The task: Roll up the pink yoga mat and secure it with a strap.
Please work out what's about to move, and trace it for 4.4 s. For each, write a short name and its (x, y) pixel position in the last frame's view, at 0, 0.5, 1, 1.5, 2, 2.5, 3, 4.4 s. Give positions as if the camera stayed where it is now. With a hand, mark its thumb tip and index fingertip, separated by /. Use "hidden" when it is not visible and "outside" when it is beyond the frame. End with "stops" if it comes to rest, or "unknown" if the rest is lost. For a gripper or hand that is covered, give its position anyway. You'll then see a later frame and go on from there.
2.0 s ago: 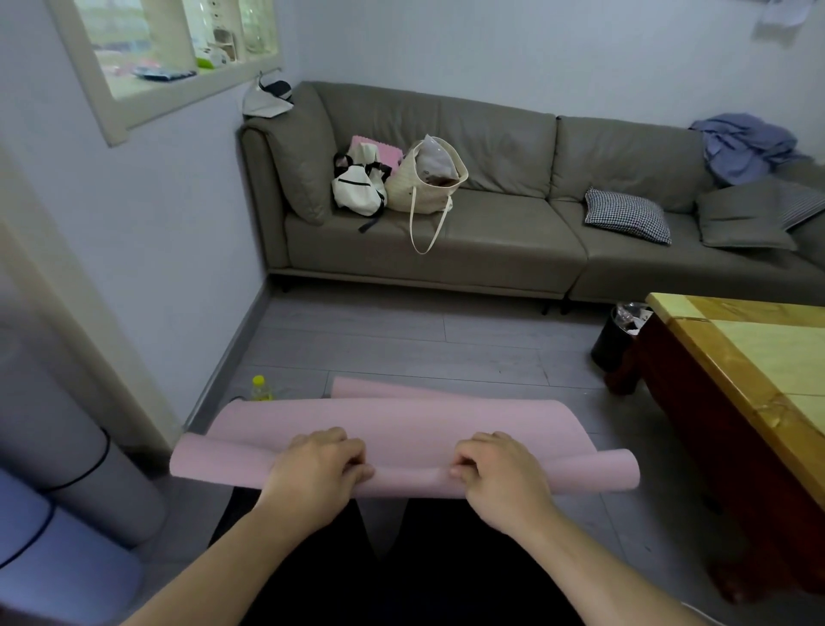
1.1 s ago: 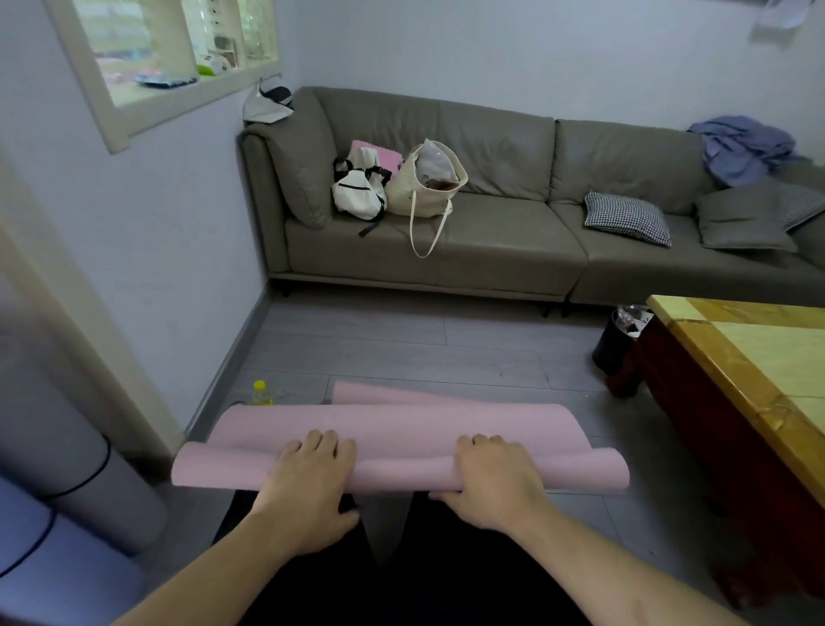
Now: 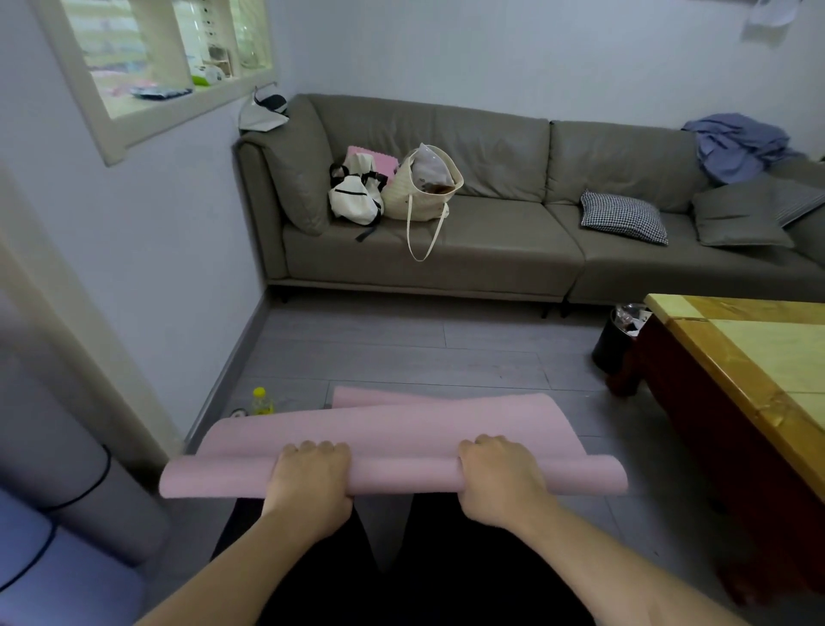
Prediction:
left hand: (337, 489)/(338, 467) (351, 506)/(355, 462) (381, 491)/(357, 457) (344, 471)/(351, 447) (340, 500)/(350, 481) (344, 546)/(355, 492) (356, 495)/(361, 475) (339, 510)/(356, 463)
right hand: (476, 487)/(470, 465) (463, 487)/(457, 470) (456, 510)/(447, 477) (450, 475)/(442, 456) (453, 500)/(445, 472) (455, 505)/(445, 488) (456, 517)/(445, 483) (445, 476)/(432, 449)

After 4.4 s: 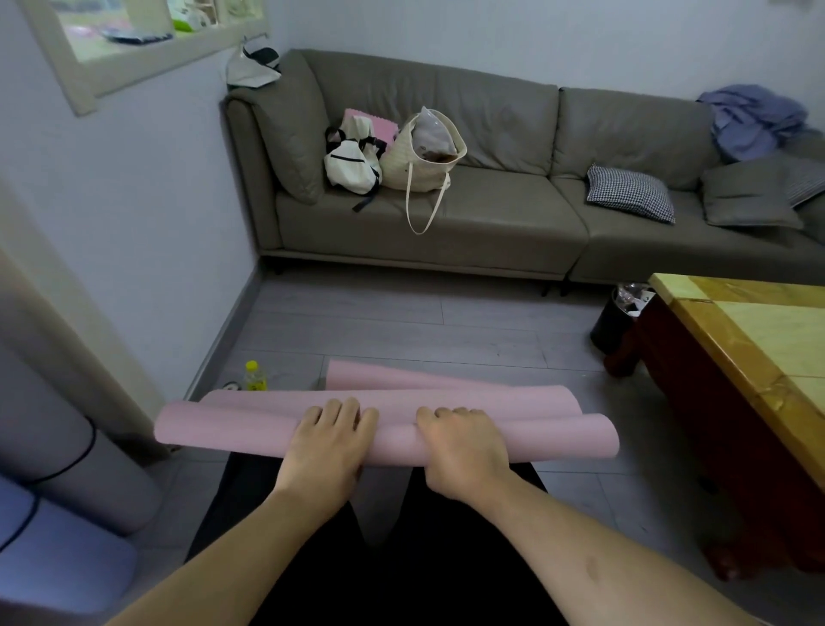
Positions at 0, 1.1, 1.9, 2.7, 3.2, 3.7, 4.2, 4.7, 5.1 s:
left hand: (332, 489)/(349, 442) (355, 469)/(367, 438) (357, 457)/(371, 431) (364, 494)/(367, 455) (357, 466)/(371, 438) (360, 453)/(369, 423) (364, 484)/(361, 444) (359, 465)/(371, 426) (365, 463)/(369, 424)
right hand: (442, 456)/(429, 428) (452, 476)/(438, 443) (452, 490)/(438, 449) (453, 474)/(441, 439) (444, 484)/(430, 441) (436, 467)/(426, 429) (434, 467)/(423, 427) (431, 467)/(419, 435) (438, 466)/(425, 428)

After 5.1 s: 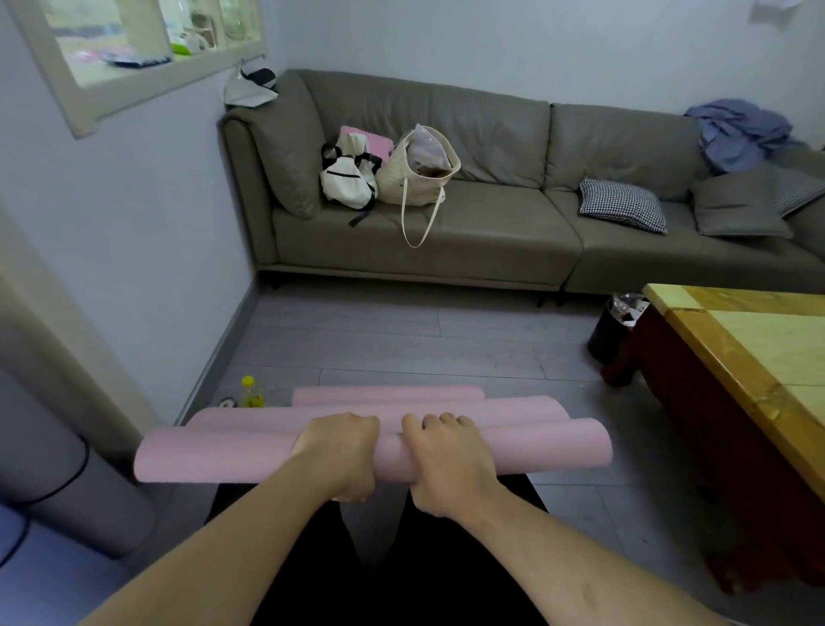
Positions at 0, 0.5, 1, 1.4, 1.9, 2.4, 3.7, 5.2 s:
left hand: (360, 480)/(363, 440) (361, 480)/(366, 437) (335, 507)/(353, 453) (351, 468)/(362, 430) (363, 505)/(367, 453) (357, 471)/(364, 435) (355, 472)/(364, 429) (355, 483)/(357, 434)
right hand: (433, 483)/(419, 444) (421, 479)/(411, 450) (421, 474)/(413, 440) (425, 476)/(412, 435) (423, 487)/(411, 442) (416, 487)/(408, 440) (433, 474)/(413, 431) (416, 476)/(408, 433)

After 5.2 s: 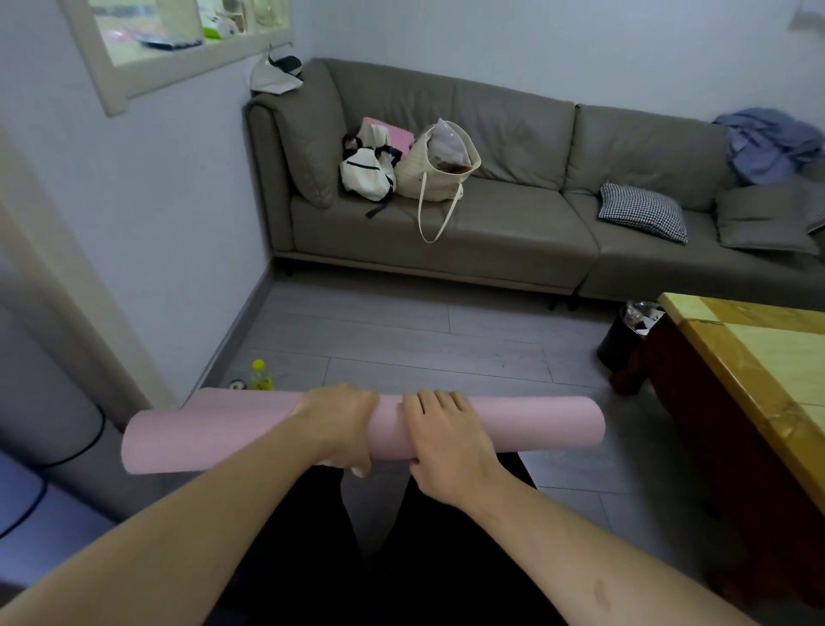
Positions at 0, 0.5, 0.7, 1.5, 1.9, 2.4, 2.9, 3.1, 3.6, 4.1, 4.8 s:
left hand: (362, 469)/(366, 421) (364, 451)/(370, 410) (363, 460)/(369, 414) (371, 465)/(374, 415) (347, 472)/(360, 429) (367, 447)/(368, 401) (365, 488)/(368, 438) (372, 478)/(372, 417) (373, 456)/(372, 407) (364, 470)/(371, 414) (378, 467)/(374, 412)
right hand: (421, 467)/(416, 424) (406, 461)/(408, 415) (418, 464)/(412, 420) (407, 470)/(404, 422) (384, 465)/(398, 412) (416, 455)/(404, 409) (404, 478)/(396, 417) (405, 469)/(402, 420) (391, 466)/(398, 412) (406, 466)/(400, 412) (401, 469)/(399, 413)

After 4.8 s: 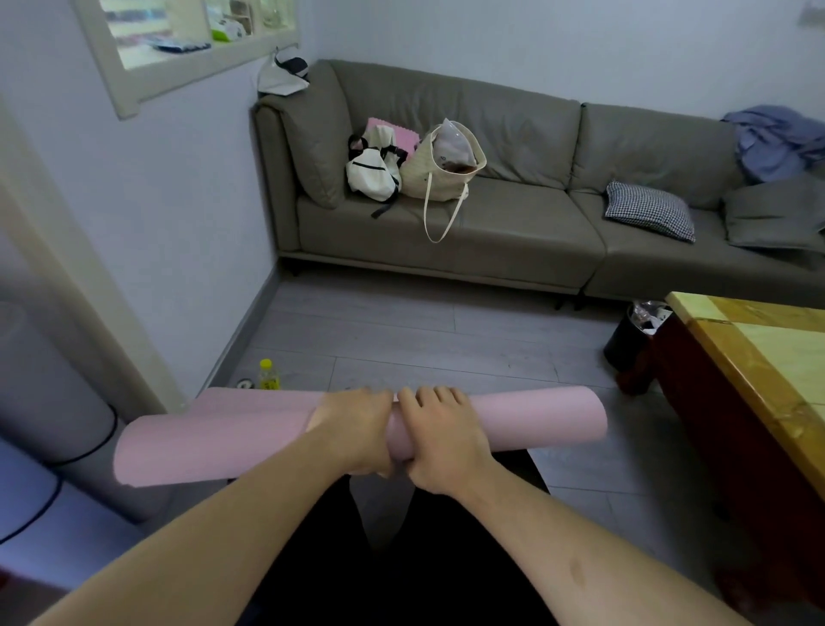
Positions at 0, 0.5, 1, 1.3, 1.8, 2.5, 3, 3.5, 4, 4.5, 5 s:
left hand: (388, 466)/(383, 411) (379, 455)/(379, 407) (371, 453)/(379, 395) (365, 479)/(372, 424) (374, 467)/(376, 413) (367, 465)/(370, 409) (375, 474)/(372, 417) (363, 451)/(372, 398) (348, 473)/(361, 416) (369, 474)/(372, 413) (379, 461)/(378, 397)
right hand: (410, 468)/(408, 413) (434, 460)/(415, 404) (429, 447)/(415, 399) (412, 480)/(408, 408) (414, 471)/(407, 408) (420, 456)/(409, 403) (416, 473)/(408, 414) (413, 460)/(403, 406) (419, 451)/(412, 408) (404, 475)/(405, 411) (409, 466)/(404, 408)

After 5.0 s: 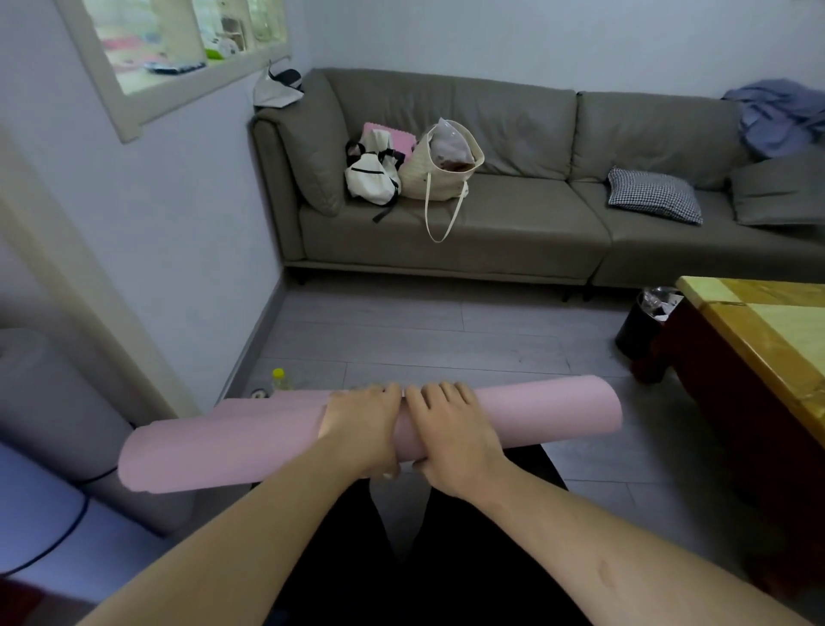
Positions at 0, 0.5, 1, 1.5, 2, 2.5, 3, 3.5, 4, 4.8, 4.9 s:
pink yoga mat: (404, 431) (401, 425) (399, 424) (401, 424) (398, 418) (394, 424) (399, 423) (395, 427) (387, 433) (380, 452) (379, 454)
left hand: (394, 464)/(389, 400) (388, 453)/(389, 399) (373, 449)/(382, 396) (383, 462)/(384, 401) (376, 449)/(380, 393) (386, 466)/(381, 410) (386, 459)/(386, 399) (402, 478)/(388, 415) (187, 405)/(178, 435) (174, 430)/(183, 405) (177, 428)/(183, 399)
right hand: (424, 467)/(416, 409) (420, 471)/(416, 405) (422, 446)/(415, 403) (422, 456)/(412, 403) (421, 440)/(412, 396) (417, 467)/(411, 399) (422, 447)/(414, 402) (423, 467)/(412, 404) (420, 464)/(413, 410) (346, 504)/(367, 419) (347, 505)/(372, 417)

